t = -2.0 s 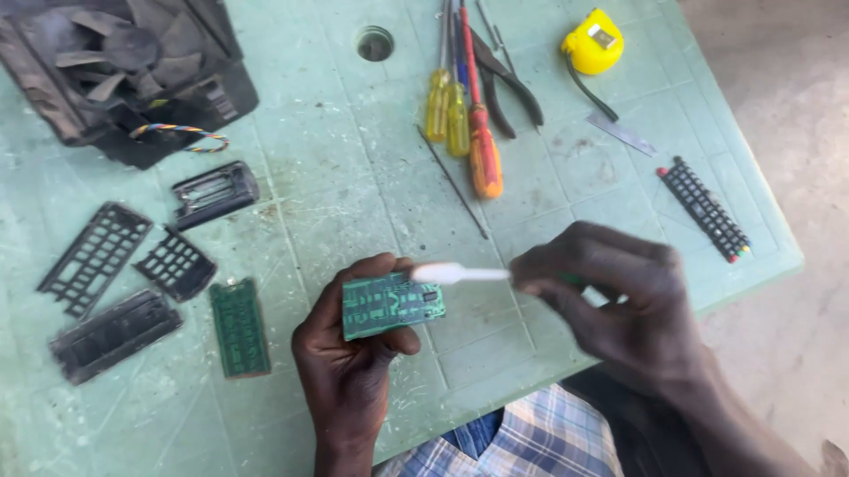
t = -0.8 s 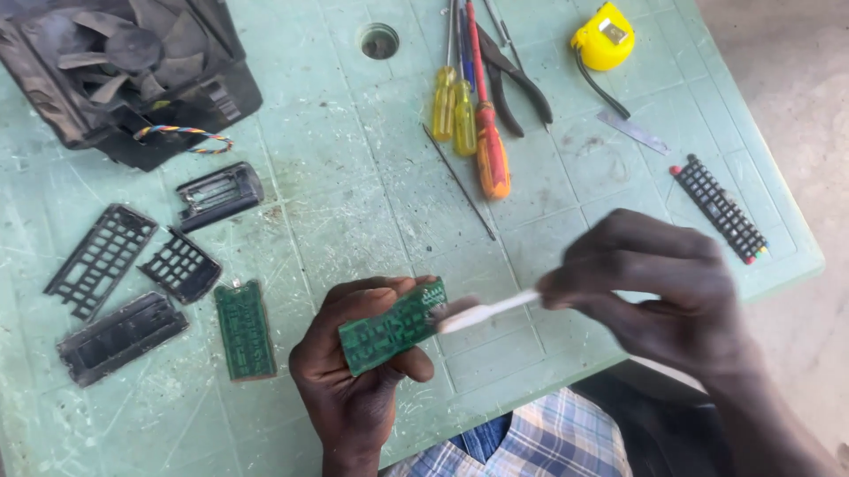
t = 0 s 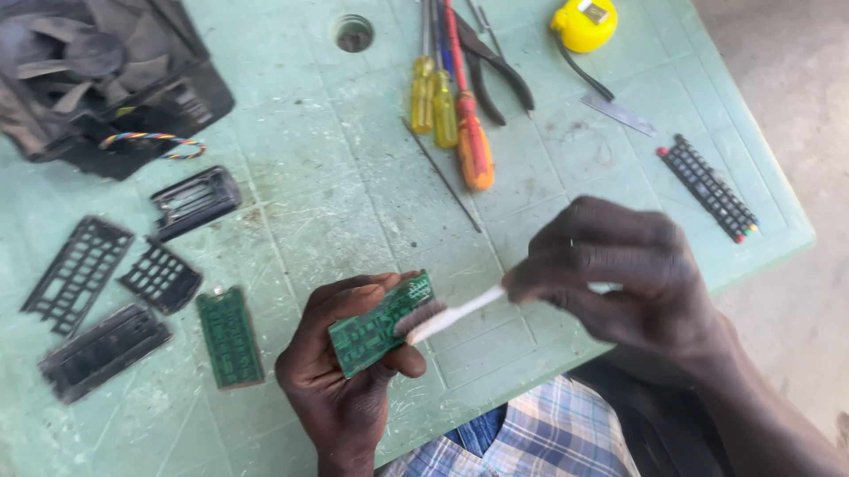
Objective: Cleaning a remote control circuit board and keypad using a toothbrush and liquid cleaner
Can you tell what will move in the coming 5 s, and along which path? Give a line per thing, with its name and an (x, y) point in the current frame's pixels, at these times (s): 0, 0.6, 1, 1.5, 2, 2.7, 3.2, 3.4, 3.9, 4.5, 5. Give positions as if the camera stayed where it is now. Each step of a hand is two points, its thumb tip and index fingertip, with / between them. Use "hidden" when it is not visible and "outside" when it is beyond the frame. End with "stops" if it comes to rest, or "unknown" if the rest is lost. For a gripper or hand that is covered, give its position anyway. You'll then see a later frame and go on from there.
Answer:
green and pink circuit board: (382, 325) (387, 327) (393, 330) (374, 324) (367, 320) (371, 318) (372, 314) (379, 315) (379, 319) (385, 320) (387, 355)
white and green toothbrush: (501, 291) (523, 274) (519, 279) (526, 253) (490, 302) (512, 286) (509, 288) (519, 286) (516, 291) (521, 288) (597, 262)
left hand: (397, 338)/(376, 298) (412, 349)/(379, 300) (438, 357)/(387, 300) (399, 350)/(371, 291) (395, 343)/(362, 278) (400, 346)/(361, 273) (402, 340)/(364, 274) (407, 348)/(371, 276) (412, 343)/(375, 279) (416, 347)/(375, 279) (400, 383)/(380, 330)
right hand: (528, 286)/(519, 284) (536, 284)/(526, 281) (534, 280)/(525, 275) (541, 267)/(540, 257) (502, 308)/(503, 293) (525, 301)/(521, 287) (530, 303)/(525, 288) (537, 302)/(531, 279) (536, 300)/(529, 278) (537, 300)/(529, 284) (639, 266)/(616, 257)

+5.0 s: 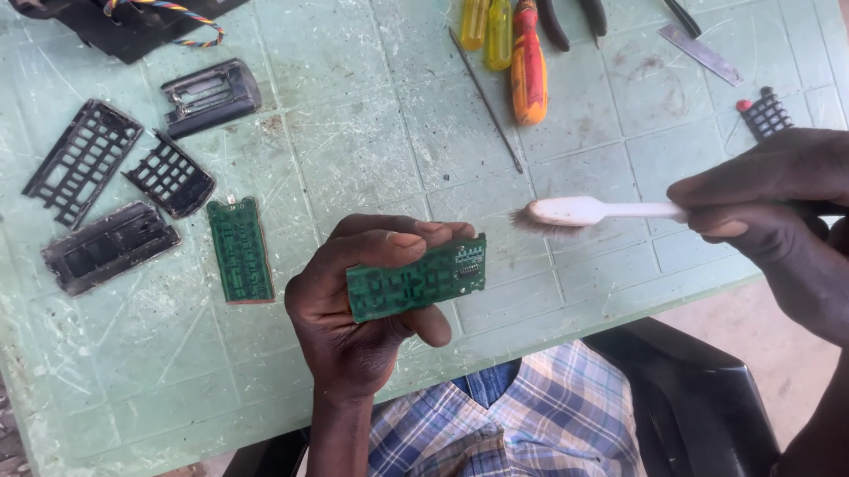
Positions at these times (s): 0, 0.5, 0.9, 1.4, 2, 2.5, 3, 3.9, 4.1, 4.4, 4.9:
green and pink circuit board: (417, 280) (392, 268) (396, 269) (393, 266) (370, 257) (373, 259) (377, 257) (399, 255) (401, 253) (428, 261) (432, 260)
white and green toothbrush: (661, 211) (615, 253) (598, 252) (557, 263) (549, 255) (539, 262) (537, 264) (524, 252) (493, 273) (486, 272) (557, 189)
left hand: (430, 311)/(411, 251) (439, 319)/(385, 225) (443, 312)/(392, 216) (434, 295)/(395, 215) (404, 289)/(377, 213) (404, 286)/(375, 208) (414, 286)/(378, 206) (428, 281)/(405, 177) (406, 297)/(418, 182) (424, 301)/(446, 188) (396, 295)/(448, 179)
right hand: (716, 217)/(683, 208) (643, 254)/(633, 239) (615, 258)/(613, 244) (603, 277)/(577, 248) (566, 270)/(561, 251) (559, 270)/(558, 262) (555, 276)/(555, 267) (536, 264)/(532, 242) (521, 276)/(515, 258) (510, 264)/(506, 262) (579, 202)/(580, 196)

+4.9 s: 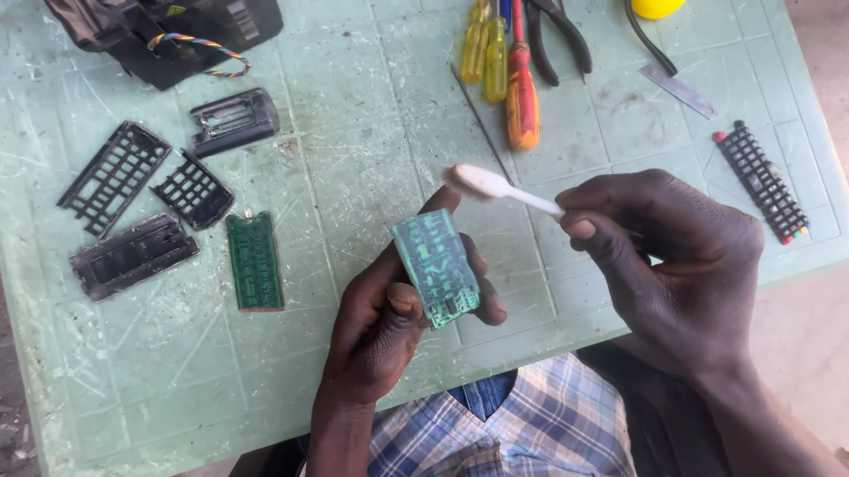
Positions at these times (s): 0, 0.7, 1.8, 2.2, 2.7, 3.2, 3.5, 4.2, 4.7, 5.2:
green and pink circuit board: (435, 268) (436, 222) (430, 220) (414, 211) (393, 208) (420, 214) (408, 212) (397, 206) (376, 209) (357, 203)
white and green toothbrush: (547, 207) (521, 216) (554, 189) (528, 248) (468, 295) (478, 279) (464, 278) (529, 215) (471, 292) (444, 308)
left hand: (404, 294)/(450, 197) (440, 264)/(448, 187) (429, 263)/(453, 195) (414, 254)/(428, 177) (405, 248)/(416, 179) (425, 255)/(435, 181) (420, 255)/(426, 178) (407, 252)/(413, 173) (364, 234)/(403, 176) (342, 239)/(376, 172)
right hand: (566, 218)/(567, 214) (538, 223)/(536, 213) (583, 217)/(578, 199) (542, 290)/(541, 266) (486, 316)/(481, 297) (501, 292)/(499, 278) (490, 294)/(483, 292) (547, 254)/(549, 256) (488, 308)/(481, 307) (467, 332)/(458, 332)

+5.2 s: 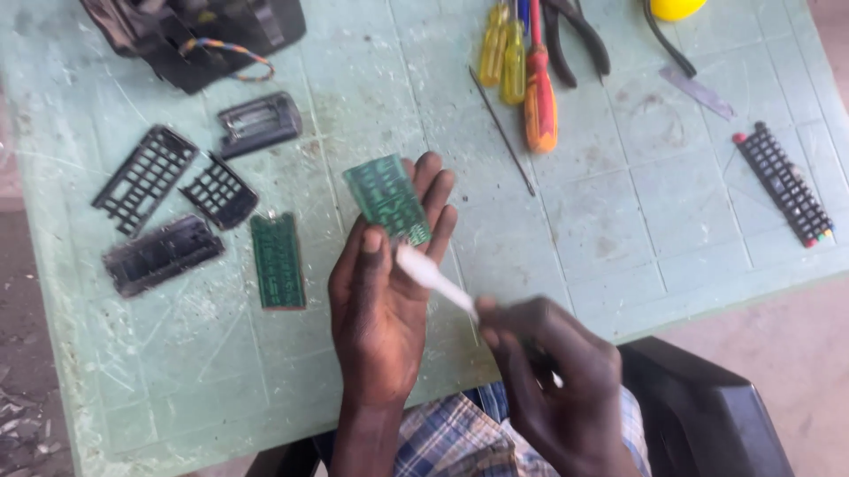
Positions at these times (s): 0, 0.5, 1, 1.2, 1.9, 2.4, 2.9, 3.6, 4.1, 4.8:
green and pink circuit board: (389, 204) (392, 219) (394, 220) (395, 219) (424, 223) (450, 225) (457, 218) (495, 245) (460, 255) (426, 273)
white and green toothbrush: (470, 307) (555, 294) (541, 307) (543, 308) (517, 274) (522, 233) (602, 160) (619, 179) (582, 270) (497, 331)
left hand: (375, 239)/(406, 173) (374, 251)/(418, 178) (379, 258)/(421, 178) (386, 261)/(422, 179) (417, 261)/(446, 188) (440, 258)/(470, 194) (453, 252)/(477, 188) (504, 291)/(453, 185) (464, 299)/(451, 214) (442, 304)/(426, 218)
right hand: (493, 332)/(484, 332) (571, 328)/(579, 306) (557, 338)/(563, 321) (557, 340)/(563, 324) (525, 312)/(528, 313) (555, 258)/(542, 257) (612, 208)/(613, 200) (538, 245)/(545, 246) (595, 300)/(552, 257) (533, 347)/(508, 344)

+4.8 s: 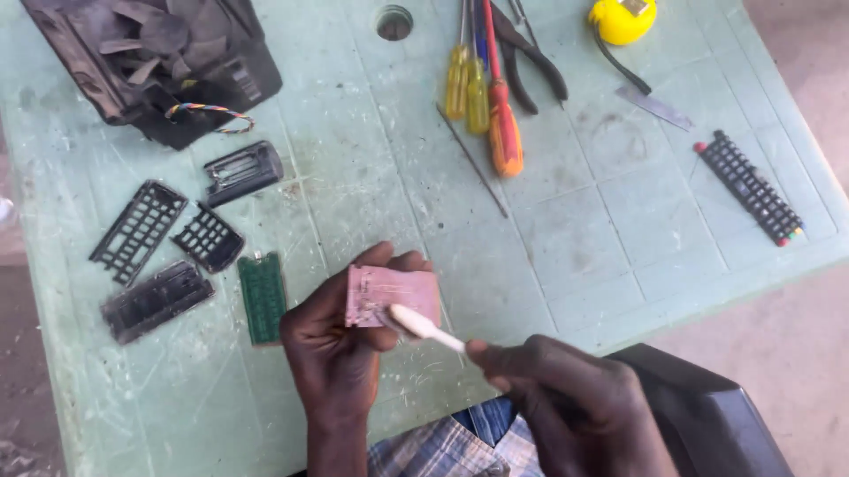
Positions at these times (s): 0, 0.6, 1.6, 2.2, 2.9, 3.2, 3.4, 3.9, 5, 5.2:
green and pink circuit board: (393, 298) (387, 288) (405, 303) (408, 296) (402, 287) (394, 291) (393, 286) (386, 281) (383, 283) (393, 288)
white and green toothbrush: (464, 348) (509, 348) (522, 325) (467, 329) (449, 324) (451, 331) (512, 316) (452, 332) (441, 322) (459, 302)
left hand: (403, 327)/(395, 245) (376, 315)/(396, 253) (390, 325)/(431, 256) (395, 307)/(433, 252) (417, 306)/(426, 303) (380, 306)/(420, 292) (381, 314)/(404, 238) (394, 311)/(396, 236) (388, 318)/(381, 239) (402, 306)/(386, 242)
right hand: (499, 363)/(476, 361) (545, 376)/(513, 352) (546, 368)/(540, 326) (506, 359)/(475, 333) (480, 357)/(452, 329) (484, 353)/(457, 331) (528, 360)/(506, 329) (489, 367)/(451, 336) (465, 360)/(437, 325) (481, 346)/(453, 310)

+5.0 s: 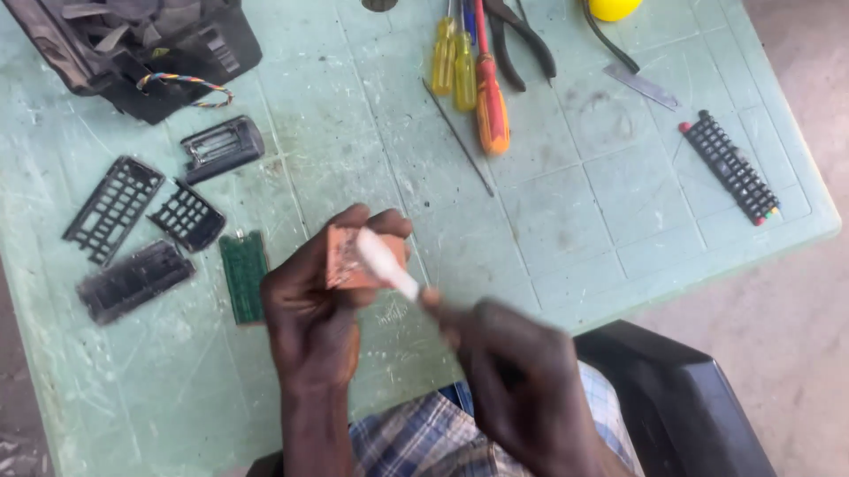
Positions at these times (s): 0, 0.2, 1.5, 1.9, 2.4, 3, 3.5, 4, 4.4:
green and pink circuit board: (366, 258) (377, 263) (367, 266) (363, 266) (386, 268) (381, 258) (380, 258) (389, 252) (368, 243)
white and green toothbrush: (424, 297) (443, 276) (534, 302) (464, 326) (520, 325) (524, 279) (443, 301) (449, 294) (466, 316)
left hand: (371, 291)/(365, 215) (386, 281)/(370, 218) (358, 301)/(368, 221) (382, 285)/(376, 223) (380, 288)/(395, 213) (394, 277)/(371, 207) (362, 258)/(351, 209) (372, 258)/(364, 206) (350, 249)/(351, 206)
right hand: (448, 333)/(421, 299) (464, 320)/(436, 285) (558, 338)/(541, 301) (502, 336)/(483, 344) (548, 352)/(526, 317) (552, 317)/(532, 280) (477, 333)/(435, 316) (489, 315)/(457, 305) (482, 342)/(466, 325)

